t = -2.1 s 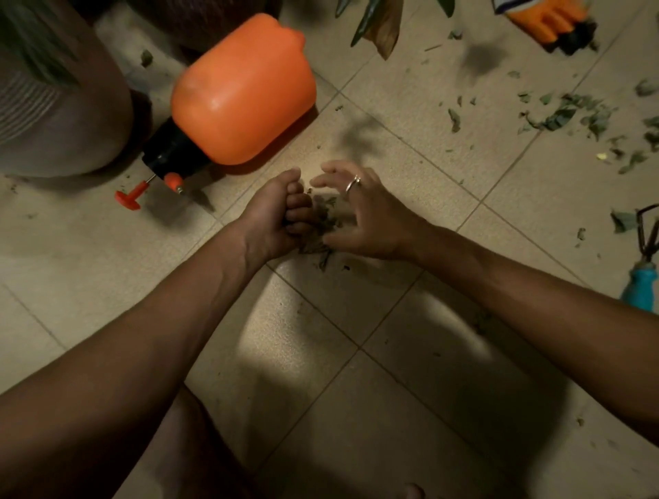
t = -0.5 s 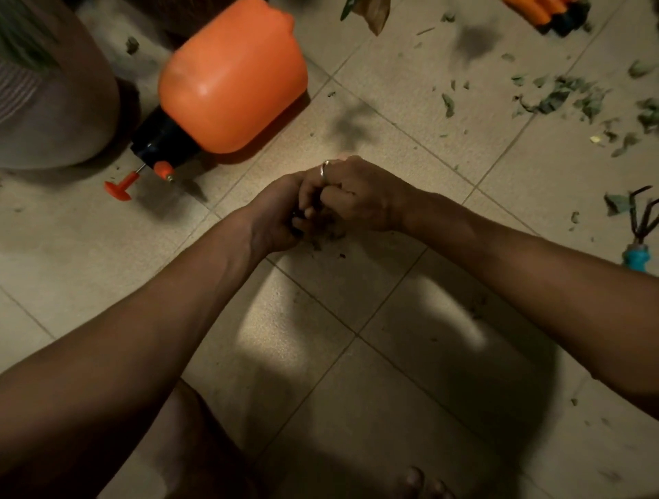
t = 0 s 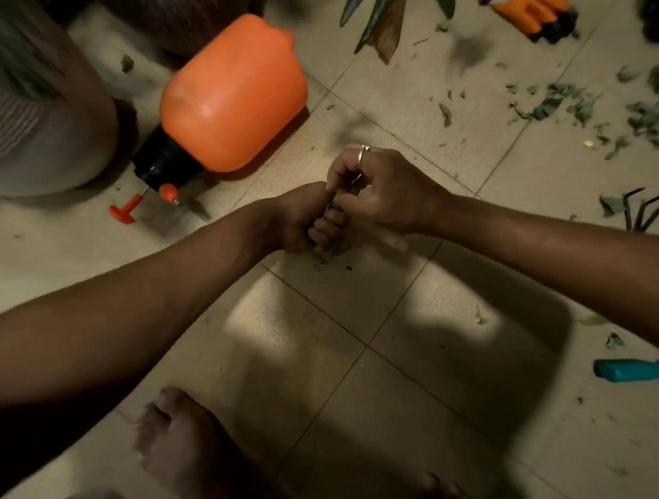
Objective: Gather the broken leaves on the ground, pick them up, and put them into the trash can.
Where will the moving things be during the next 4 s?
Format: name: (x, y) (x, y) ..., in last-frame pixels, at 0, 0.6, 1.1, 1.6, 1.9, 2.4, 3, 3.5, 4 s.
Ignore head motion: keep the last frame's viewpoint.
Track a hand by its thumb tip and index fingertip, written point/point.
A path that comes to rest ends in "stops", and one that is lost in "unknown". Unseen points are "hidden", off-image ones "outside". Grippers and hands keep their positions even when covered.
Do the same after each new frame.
handful of broken green leaves: (324, 214) (280, 219) (225, 223) (244, 247) (263, 241) (255, 233) (252, 254) (251, 243) (250, 232)
left hand: (354, 194)/(341, 208) (222, 383)/(225, 371) (229, 169)/(221, 205) (249, 203)/(248, 231) (269, 184)/(290, 218) (274, 190)/(259, 218) (278, 247)/(253, 251) unknown
right hand: (336, 195)/(332, 186) (275, 197)/(276, 185) (279, 256)/(294, 203) (294, 235)/(285, 232) (263, 224)/(270, 198) (316, 223)/(314, 205) (316, 263)/(310, 262) (317, 169)/(302, 175) (325, 289)/(292, 254)

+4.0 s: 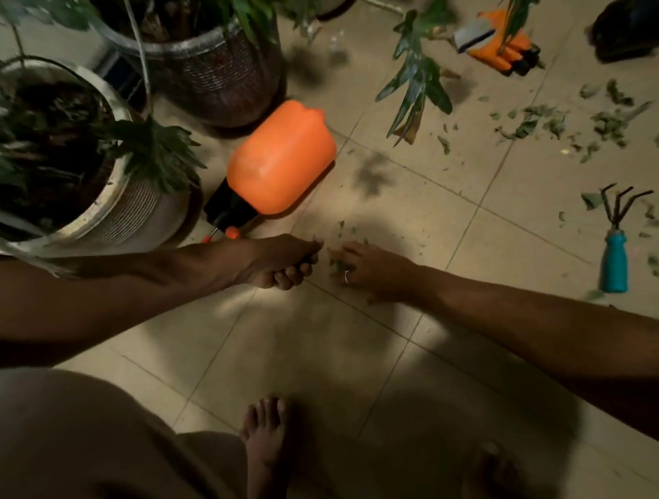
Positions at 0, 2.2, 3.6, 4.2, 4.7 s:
handful of broken green leaves: (307, 261) hidden (344, 239) stops
left hand: (322, 240)/(312, 261) (272, 245)/(264, 259) (291, 238)/(280, 250) (283, 230)/(283, 251) (292, 231)/(301, 252)
right hand: (369, 298)/(337, 274) (314, 267)/(317, 229) (334, 220)/(321, 225) (332, 242)/(336, 251) (326, 230)/(313, 225)

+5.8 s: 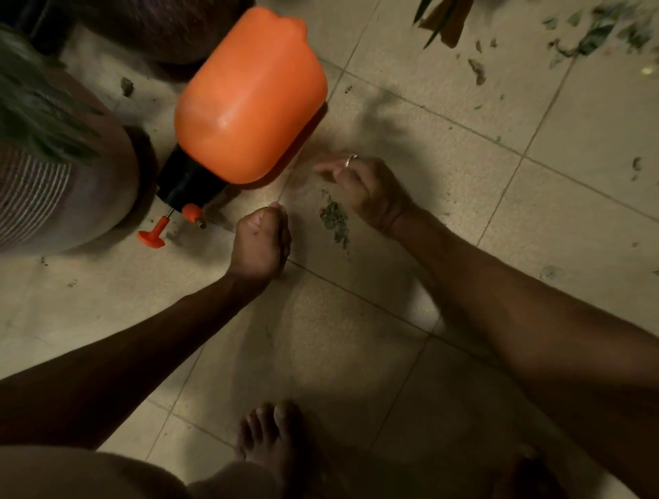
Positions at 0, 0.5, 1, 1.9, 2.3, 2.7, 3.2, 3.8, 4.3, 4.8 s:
handful of broken green leaves: (334, 219) (334, 219) (322, 221) (307, 235) (300, 242) (308, 252) (301, 234) (282, 242) (288, 253) (290, 261)
left hand: (271, 201)/(284, 235) (267, 199)/(281, 233) (266, 198)/(280, 229) (270, 207)/(276, 229) (307, 222)/(314, 233) (316, 212)/(330, 223) (306, 199)/(299, 219) (288, 210)/(277, 231) (307, 213)/(294, 238) (307, 205)/(293, 231)
right hand: (337, 169)/(318, 168) (397, 193)/(387, 167) (336, 167)/(326, 151) (345, 268)/(342, 275) (314, 214)/(306, 204) (311, 227)/(301, 223) (320, 306)/(329, 220) (346, 204)/(350, 165) (375, 195)/(355, 213) (344, 207)/(326, 184)

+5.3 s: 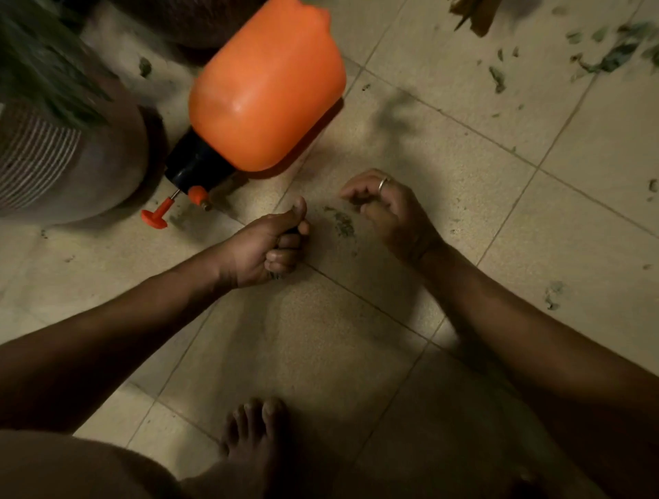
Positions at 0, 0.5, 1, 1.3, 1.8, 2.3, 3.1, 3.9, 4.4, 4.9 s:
handful of broken green leaves: (288, 237) (299, 252) (288, 243) (283, 233) (293, 236) (288, 256) (275, 245) hidden hidden hidden
left hand: (301, 201)/(306, 228) (324, 224)/(322, 249) (313, 214)/(291, 232) (309, 206)/(288, 226) (306, 214)/(304, 231) (301, 236)/(305, 245) (283, 222)/(275, 240) (280, 200)/(272, 225) (260, 207)/(250, 227) (262, 204)/(255, 224)
right hand: (366, 203)/(344, 194) (342, 218)/(322, 225) (346, 255)/(334, 214) (351, 269)/(347, 265) (322, 221)/(319, 215) (288, 242)/(297, 246) (303, 262)/(297, 260) (365, 216)/(376, 186) (314, 221)/(307, 249) (338, 222)/(348, 195)

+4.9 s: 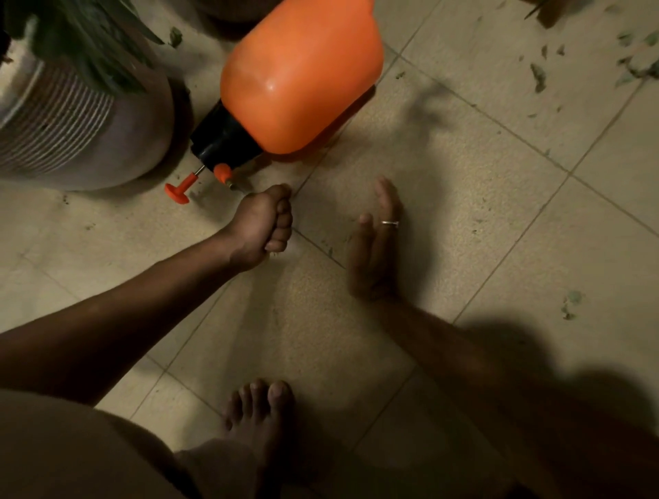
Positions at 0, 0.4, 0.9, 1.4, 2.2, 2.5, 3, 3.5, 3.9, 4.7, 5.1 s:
handful of broken green leaves: hidden hidden hidden hidden (366, 357) hidden hidden hidden hidden hidden outside
right hand: (361, 212)/(372, 186) (359, 195)/(346, 184) (323, 258)/(318, 258) (334, 271)/(330, 281) unknown

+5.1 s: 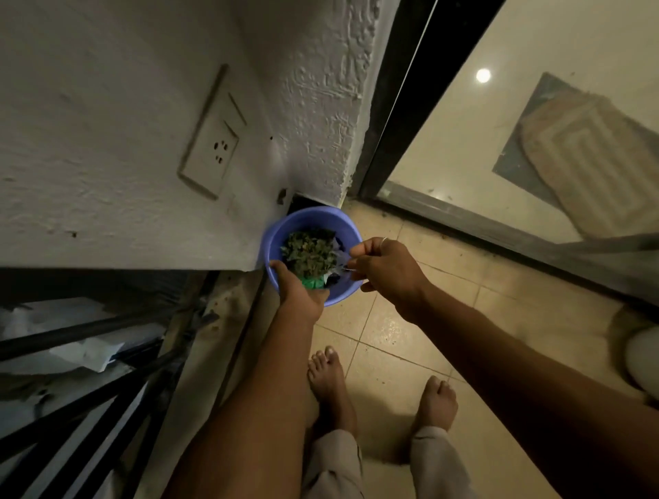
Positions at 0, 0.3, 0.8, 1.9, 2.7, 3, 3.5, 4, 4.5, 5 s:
left hand: (277, 255)/(304, 265) (319, 264)/(335, 268) outside unknown
right hand: (359, 263)/(353, 263) (398, 252)/(389, 248) unknown

